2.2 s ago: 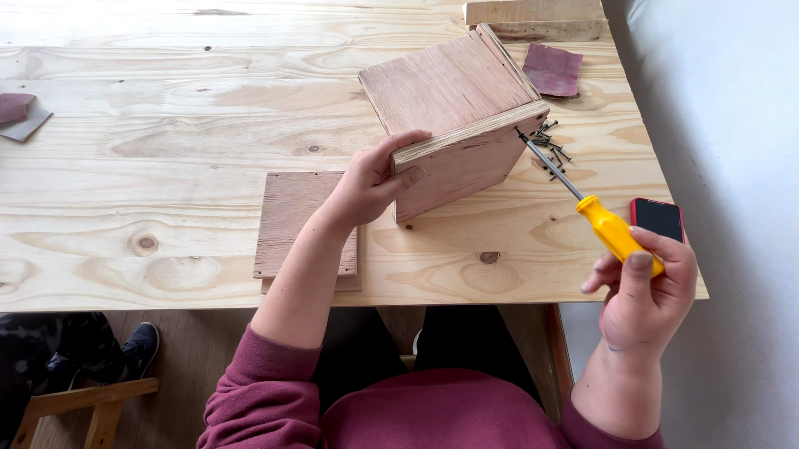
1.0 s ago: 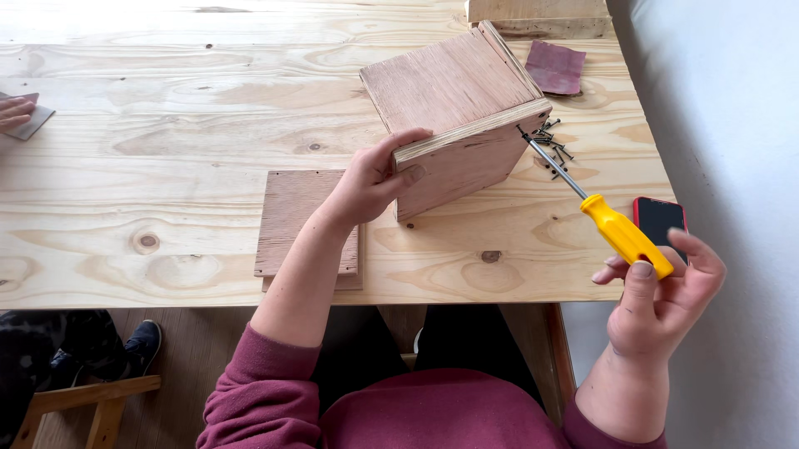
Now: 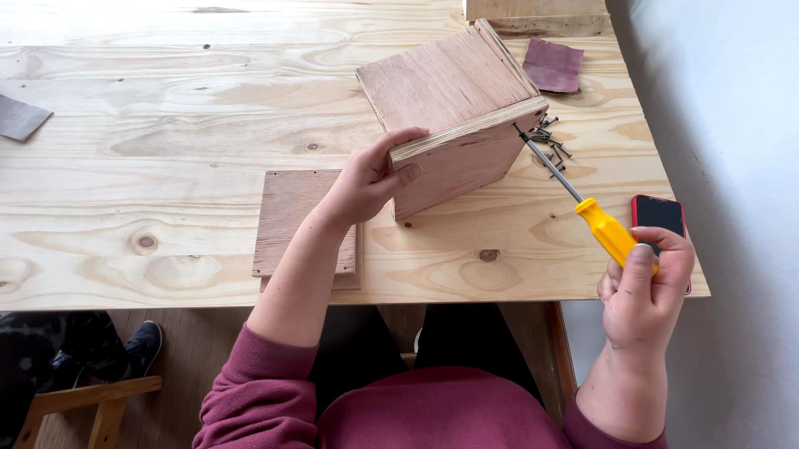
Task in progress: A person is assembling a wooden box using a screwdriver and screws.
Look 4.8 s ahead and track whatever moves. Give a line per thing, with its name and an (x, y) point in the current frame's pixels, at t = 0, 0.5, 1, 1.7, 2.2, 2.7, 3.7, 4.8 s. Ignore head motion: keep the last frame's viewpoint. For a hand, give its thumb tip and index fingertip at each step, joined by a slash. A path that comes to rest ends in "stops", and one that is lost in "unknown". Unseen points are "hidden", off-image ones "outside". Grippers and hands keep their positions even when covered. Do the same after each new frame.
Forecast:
yellow-handled screwdriver: (588, 210) (590, 208) (590, 210) (588, 210) (590, 210) (586, 216) (592, 212) (535, 257)
right hand: (647, 248)/(635, 240) (650, 262)/(635, 245) (642, 266)/(636, 246) (637, 268)/(630, 249) (645, 271)/(636, 253) (631, 261)/(633, 247) (619, 259)/(637, 241) (573, 286)/(577, 264)

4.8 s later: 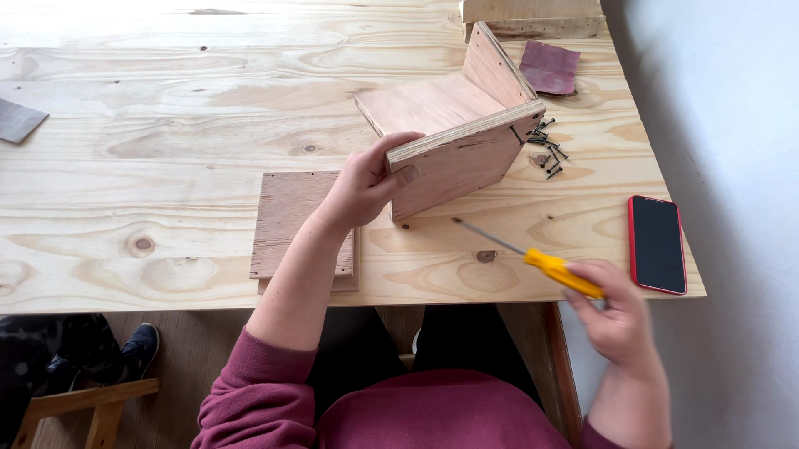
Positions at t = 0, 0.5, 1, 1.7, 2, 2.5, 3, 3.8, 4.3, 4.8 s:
yellow-handled screwdriver: (533, 257) (480, 247) (477, 243) (477, 243) (477, 243) (477, 243) (477, 243) (588, 215) (567, 201) (565, 203)
L-shaped plywood box assembly: (471, 152) (471, 152) (470, 150) (473, 150) (473, 150) (473, 150) (473, 150) (492, 135) stops
square plywood panel: (431, 109) (431, 109) (431, 109) (427, 91) (287, 122) (278, 213) (292, 219) stops
dark metal screw: (516, 133) (516, 133) (518, 138) (572, 141) (561, 145) (543, 152) (523, 160) hidden hidden hidden
left hand: (411, 175)/(421, 141) (411, 176)/(414, 146) (409, 174)/(412, 145) (403, 175)/(403, 137) (310, 197)/(299, 173) (343, 270)/(304, 237) (340, 279)/(332, 244) (472, 144)/(490, 104) (477, 145)/(487, 111) (476, 142)/(485, 110)
right hand: (571, 286)/(575, 264) (507, 270)/(505, 252) (527, 117)/(502, 146) (564, 141)/(570, 155) (542, 156)/(551, 169) (537, 151)/(549, 169) (516, 235)/(527, 214) (587, 248)/(603, 231) (565, 236)/(584, 212) (566, 234)/(585, 212)

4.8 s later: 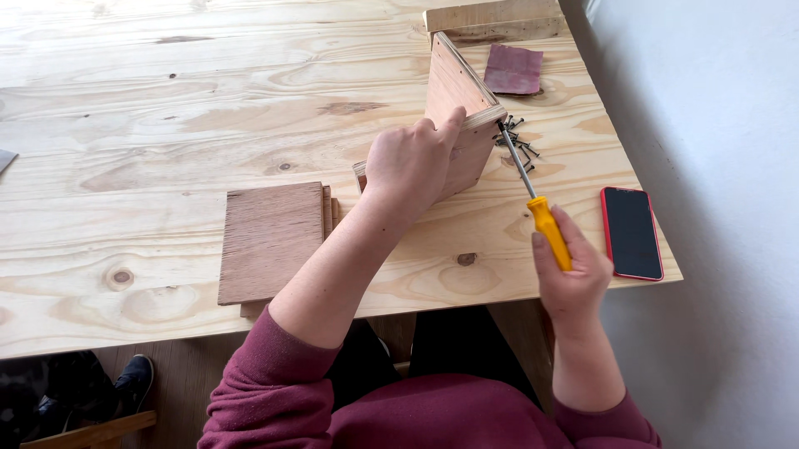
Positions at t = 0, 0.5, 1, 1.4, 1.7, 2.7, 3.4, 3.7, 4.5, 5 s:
yellow-handled screwdriver: (538, 203) (552, 194) (542, 192) (544, 189) (556, 183) (538, 201) (540, 198) (542, 198) stops
left hand: (448, 150)/(453, 118) (427, 152)/(458, 112) (451, 147)/(456, 116) stops
right hand: (542, 234)/(559, 210) (563, 230)/(577, 218) (546, 231)/(544, 206) (544, 226)/(574, 205) (591, 212)/(591, 192) (568, 212)/(541, 206) (566, 221)/(555, 197) (549, 208)/(540, 208) (568, 220)/(555, 195) (580, 205)/(553, 197)

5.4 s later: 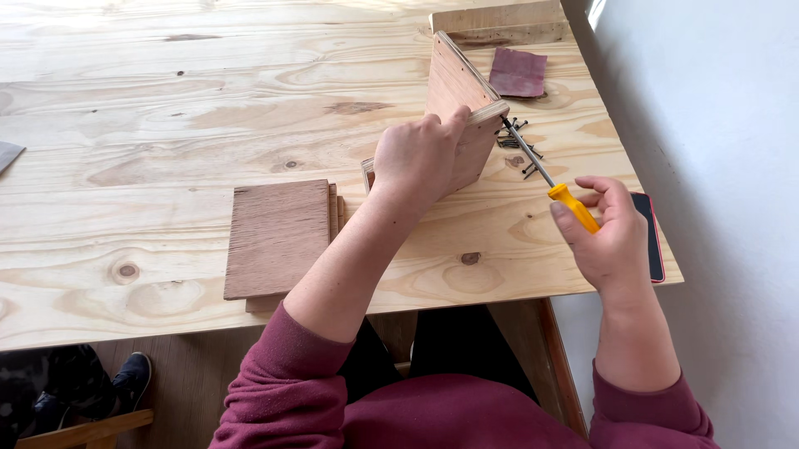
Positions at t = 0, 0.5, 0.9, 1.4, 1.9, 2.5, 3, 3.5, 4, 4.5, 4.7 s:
yellow-handled screwdriver: (557, 191) (559, 193) (562, 188) (563, 187) (572, 185) (568, 186) (569, 189) (566, 193) (561, 195) (566, 195) (554, 204)
left hand: (453, 144)/(460, 114) (432, 146)/(465, 108) stops
right hand: (556, 207)/(584, 183) (556, 213)/(572, 196) (568, 210)/(576, 185) (570, 212)/(577, 185) (648, 207)/(594, 192) (590, 232)/(619, 230) (615, 236)/(623, 222) (628, 254)/(612, 220) (605, 234)/(602, 227) (593, 242)/(613, 223) (601, 251)/(596, 215)

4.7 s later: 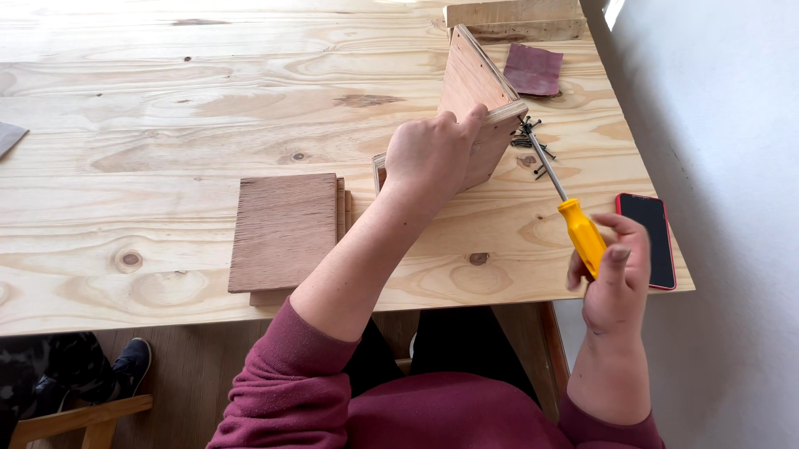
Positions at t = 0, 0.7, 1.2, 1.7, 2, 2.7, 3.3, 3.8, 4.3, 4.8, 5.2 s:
yellow-handled screwdriver: (569, 207) (581, 200) (590, 196) (591, 195) (591, 195) (587, 200) (589, 199) (591, 201) (591, 201) (593, 203) (531, 253)
right hand: (619, 257)/(611, 220) (612, 242)/(620, 229) (628, 241)/(642, 229) (650, 248)/(644, 231) (627, 248)/(636, 231) (646, 253)/(634, 240) (614, 248)/(645, 237) (617, 249)/(643, 234) (643, 244)/(633, 223) (638, 246)/(635, 226) (592, 270)/(588, 249)

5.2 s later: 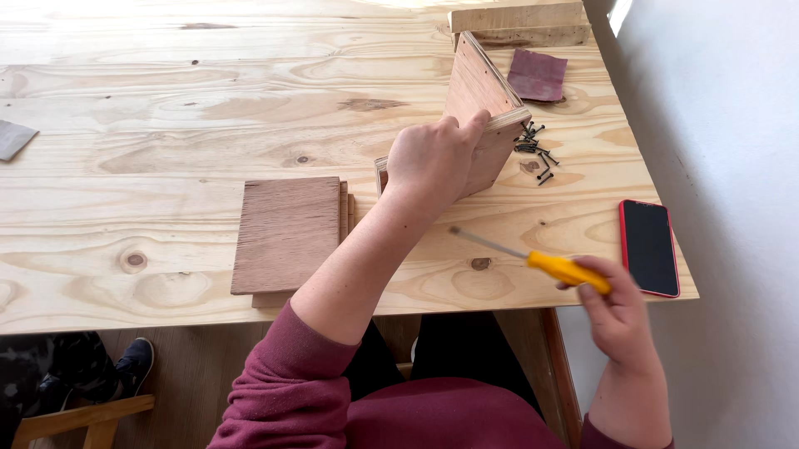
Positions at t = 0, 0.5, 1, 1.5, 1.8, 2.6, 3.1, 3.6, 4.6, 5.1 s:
yellow-handled screwdriver: (533, 258) (493, 248) (493, 248) (493, 248) (493, 248) (493, 248) (493, 260) (605, 255) (541, 242) (541, 239)
L-shaped plywood box assembly: (487, 145) (485, 145) (470, 154) (464, 153) (465, 156) (461, 160) (453, 160) (470, 161) (467, 173) (467, 173)
dark metal screw: (526, 130) (526, 130) (526, 128) (530, 129) (529, 129) (553, 161) hidden hidden hidden hidden
left hand: (450, 148)/(482, 112) (467, 149)/(479, 116) (448, 177)/(432, 98) (420, 187)/(406, 155) (420, 185)/(409, 157) (413, 188)/(404, 161) (397, 186)/(390, 158) (488, 181)/(512, 62) (522, 126)/(531, 101) (523, 129)/(530, 101)
right hand: (594, 276)/(590, 255) (527, 255)/(532, 220) (531, 122)/(517, 148) (533, 131)/(536, 133) (529, 133)/(525, 153) (548, 172)/(562, 167) (517, 275)/(526, 254) (582, 284)/(611, 267) (539, 274)/(563, 269) (539, 272)/(561, 266)

